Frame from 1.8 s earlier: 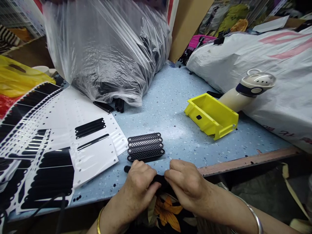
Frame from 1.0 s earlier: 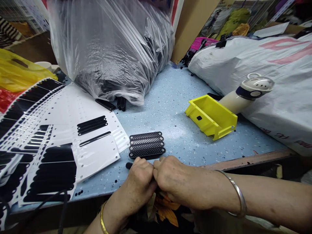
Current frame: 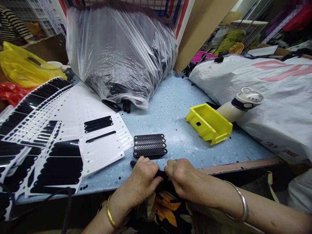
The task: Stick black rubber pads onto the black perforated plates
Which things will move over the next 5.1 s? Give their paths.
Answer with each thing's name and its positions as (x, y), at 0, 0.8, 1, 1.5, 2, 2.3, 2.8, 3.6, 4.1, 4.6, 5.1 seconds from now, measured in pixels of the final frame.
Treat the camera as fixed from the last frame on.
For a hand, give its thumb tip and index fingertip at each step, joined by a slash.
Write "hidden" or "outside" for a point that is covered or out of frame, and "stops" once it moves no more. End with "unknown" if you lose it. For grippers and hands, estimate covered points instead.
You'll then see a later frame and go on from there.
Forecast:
right hand: (175, 176)/(171, 181) (173, 175)/(170, 186) (174, 177)/(169, 186) (166, 170)/(170, 178) (163, 172)/(169, 173) (166, 169)/(171, 177) (172, 177)/(169, 184) (165, 170)/(169, 176) (162, 171)/(166, 173) (167, 173)/(168, 182) (164, 172)/(164, 179)

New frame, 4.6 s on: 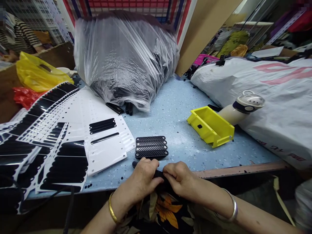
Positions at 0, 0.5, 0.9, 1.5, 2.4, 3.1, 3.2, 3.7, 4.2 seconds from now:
black oblong plate with glossy rubber pad: (151, 171) (150, 171) (151, 170) (151, 170) (150, 171) (137, 179) (133, 183) (155, 174) (156, 172)
thin black pick tool: hidden hidden hidden hidden (171, 172) (150, 206) (146, 213) (172, 191) (160, 182)
left hand: (159, 178)/(157, 176) (159, 178)/(158, 176) (159, 179)/(158, 175) (158, 180)/(160, 171) (148, 183)/(147, 183) (146, 191)/(141, 193) (137, 199)/(133, 199) (144, 181)/(145, 185) (146, 177)/(150, 170)
right hand: (168, 174)/(169, 183) (165, 174)/(165, 180) (166, 172)/(168, 177) (163, 173)/(167, 174) (171, 172)/(165, 175) (144, 201)/(143, 209) (145, 203)/(142, 205) (173, 194)/(169, 194) (163, 180)/(161, 191)

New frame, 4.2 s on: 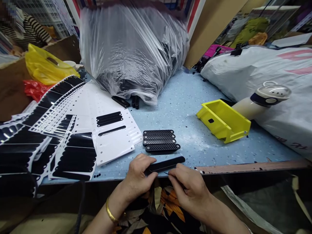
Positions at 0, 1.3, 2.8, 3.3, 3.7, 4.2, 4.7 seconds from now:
black oblong plate with glossy rubber pad: (165, 165) (159, 164) (158, 164) (153, 168) (155, 172) (158, 177) (158, 176)
left hand: (154, 170)/(159, 163) (148, 172)/(152, 170) (149, 172)/(149, 175) (150, 177)/(152, 175) (151, 179)/(152, 180) (147, 185)/(153, 183) (144, 182)/(151, 174)
right hand: (173, 174)/(170, 184) (159, 175)/(155, 185) (159, 174)/(159, 187) (164, 184)/(154, 184) (169, 191)/(157, 189) (168, 189)/(158, 198) (163, 185)/(153, 194)

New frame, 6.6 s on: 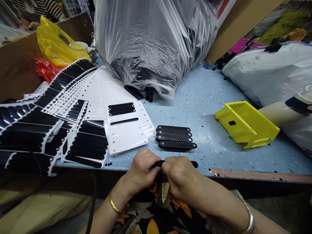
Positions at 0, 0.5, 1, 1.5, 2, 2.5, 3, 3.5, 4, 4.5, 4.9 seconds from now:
right hand: (173, 173)/(167, 181) (172, 178)/(166, 184) (169, 168)/(174, 177) (169, 170)/(168, 181) (165, 169)/(164, 181) (169, 170)/(166, 178) (168, 170)/(167, 180) (167, 169)/(170, 182) (167, 169)/(173, 182) (167, 171)/(163, 179) (164, 169)/(165, 183)

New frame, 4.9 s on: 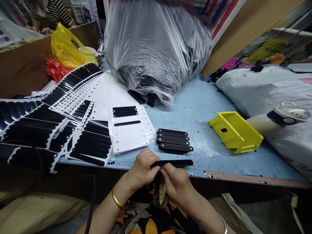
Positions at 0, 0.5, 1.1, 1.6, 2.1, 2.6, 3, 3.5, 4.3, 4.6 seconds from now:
black oblong plate with glossy rubber pad: (173, 163) (172, 163) (172, 163) (173, 162) (173, 161) (173, 160) (174, 160) (174, 158) (179, 163) (185, 167)
left hand: (156, 166)/(162, 165) (158, 165)/(162, 165) (157, 165)/(161, 166) (157, 165)/(162, 166) (157, 165)/(160, 165) (157, 165)/(160, 165) (157, 165)/(160, 169) (154, 162)/(156, 170) (160, 171)/(162, 179) (171, 183)/(170, 187)
right hand: (164, 169)/(165, 182) (166, 169)/(171, 182) (167, 170)/(164, 179) (165, 167)/(165, 178) (165, 167)/(164, 177) (163, 164)/(165, 175) (163, 165)/(166, 176) (167, 170)/(171, 183) (196, 170)/(193, 173) (185, 184)/(178, 189)

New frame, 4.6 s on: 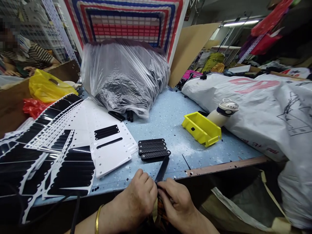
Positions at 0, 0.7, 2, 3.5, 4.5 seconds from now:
black oblong plate with glossy rubber pad: (162, 171) (162, 174) (155, 178) stops
left hand: (152, 191)/(153, 195) (155, 201)/(154, 182) (153, 195)/(151, 189) (154, 193)/(150, 188) (152, 198)/(149, 189)
right hand: (162, 188)/(158, 195) (163, 194)/(160, 207) (158, 196)/(155, 211) (156, 192)/(155, 207) (154, 195)/(154, 209)

